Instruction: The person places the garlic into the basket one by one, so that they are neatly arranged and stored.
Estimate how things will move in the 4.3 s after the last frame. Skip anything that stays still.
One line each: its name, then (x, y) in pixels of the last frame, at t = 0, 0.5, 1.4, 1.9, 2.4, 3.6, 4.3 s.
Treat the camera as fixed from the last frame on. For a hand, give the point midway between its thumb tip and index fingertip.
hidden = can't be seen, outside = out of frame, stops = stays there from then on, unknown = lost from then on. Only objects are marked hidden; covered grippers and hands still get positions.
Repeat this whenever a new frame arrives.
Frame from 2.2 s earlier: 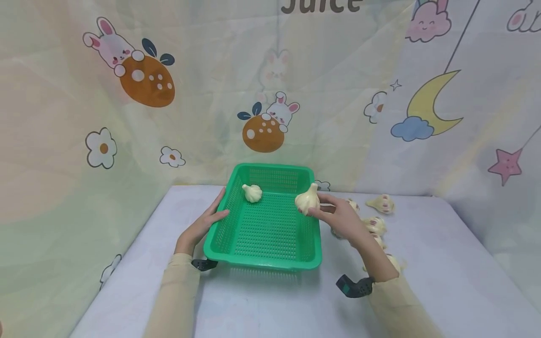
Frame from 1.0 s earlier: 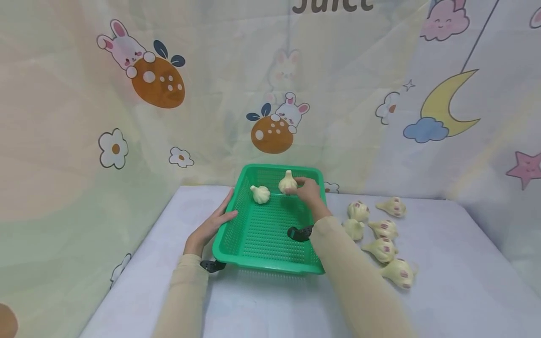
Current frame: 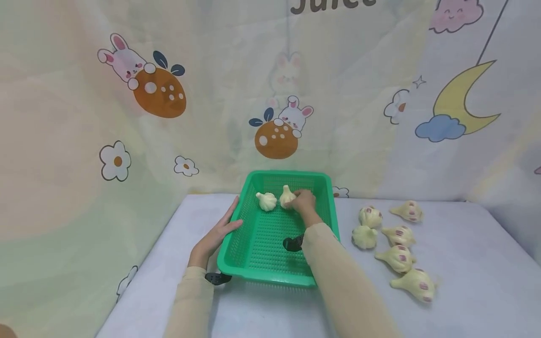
right hand: (291, 200) (291, 200) (288, 198) (287, 199) (287, 196) (300, 175) (371, 203)

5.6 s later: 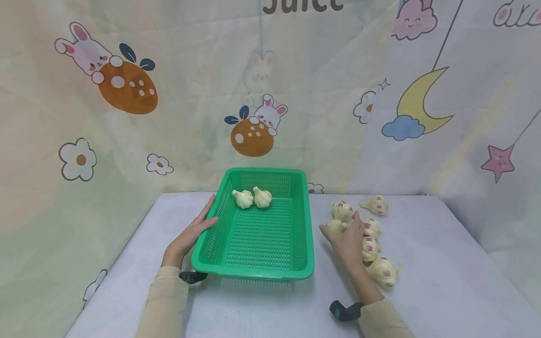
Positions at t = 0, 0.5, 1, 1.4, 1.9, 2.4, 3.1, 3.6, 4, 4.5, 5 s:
garlic bulb: (336, 227) (335, 228) (335, 228) (335, 229) (335, 228) (333, 228) (332, 227) (332, 226) (331, 224) (330, 221) (328, 219)
right hand: (342, 219) (339, 224) (339, 225) (338, 228) (336, 232) (336, 230) (336, 228) (335, 228) (336, 226) (336, 223) (334, 221)

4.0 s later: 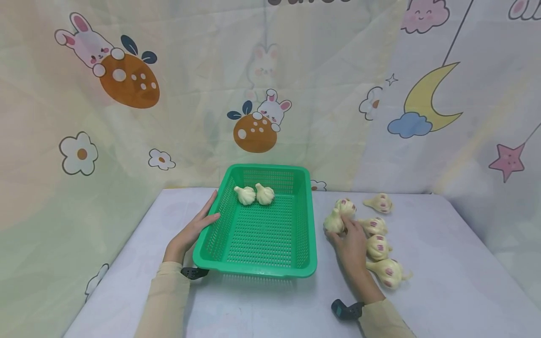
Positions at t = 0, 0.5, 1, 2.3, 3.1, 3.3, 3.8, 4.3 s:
garlic bulb: (334, 223) (333, 220) (331, 218) (329, 210) (328, 205) (319, 199) (293, 177) (280, 174)
right hand: (339, 225) (339, 221) (337, 219) (335, 212) (332, 208) (324, 202) (297, 180) (283, 174)

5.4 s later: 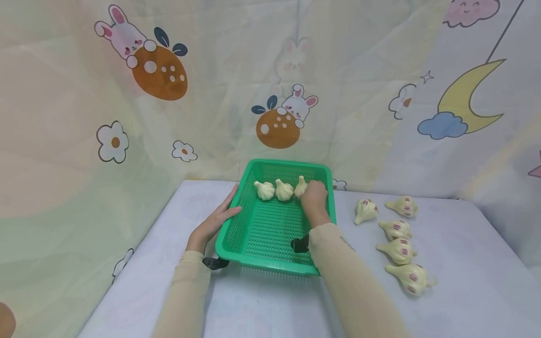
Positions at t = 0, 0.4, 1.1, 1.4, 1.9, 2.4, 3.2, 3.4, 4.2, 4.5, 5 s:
right hand: (307, 192) (307, 192) (308, 192) (308, 192) (307, 192) (305, 192) (296, 178) (298, 175) (371, 227) (392, 252) (413, 277)

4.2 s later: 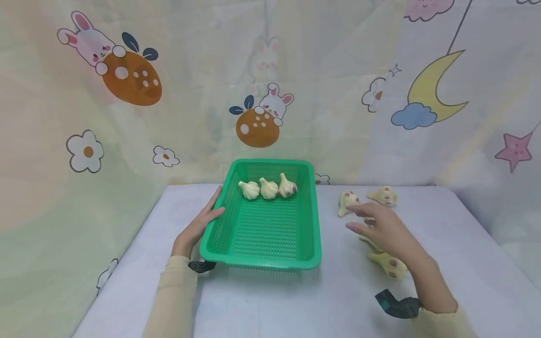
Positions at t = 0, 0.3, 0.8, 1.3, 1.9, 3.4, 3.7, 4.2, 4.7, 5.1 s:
garlic bulb: (391, 265) (391, 265) (391, 264) (387, 265) (377, 266) (353, 247) (350, 243) (348, 237) (341, 231) (338, 211)
right hand: (349, 218) (370, 241) (392, 264) (391, 267) (382, 269) (354, 251) (350, 245) (349, 239) (344, 234) (342, 214)

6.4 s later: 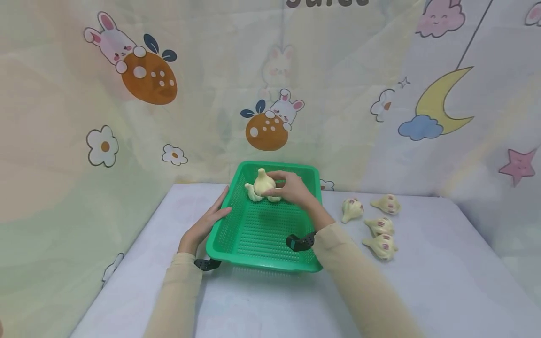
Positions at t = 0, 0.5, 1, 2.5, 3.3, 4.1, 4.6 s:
garlic bulb: (265, 184) (258, 197) (256, 203) (251, 203) (250, 202) (249, 206) (250, 207)
right hand: (266, 185) (260, 198) (259, 207) (258, 207) (257, 204) (258, 203) (259, 198)

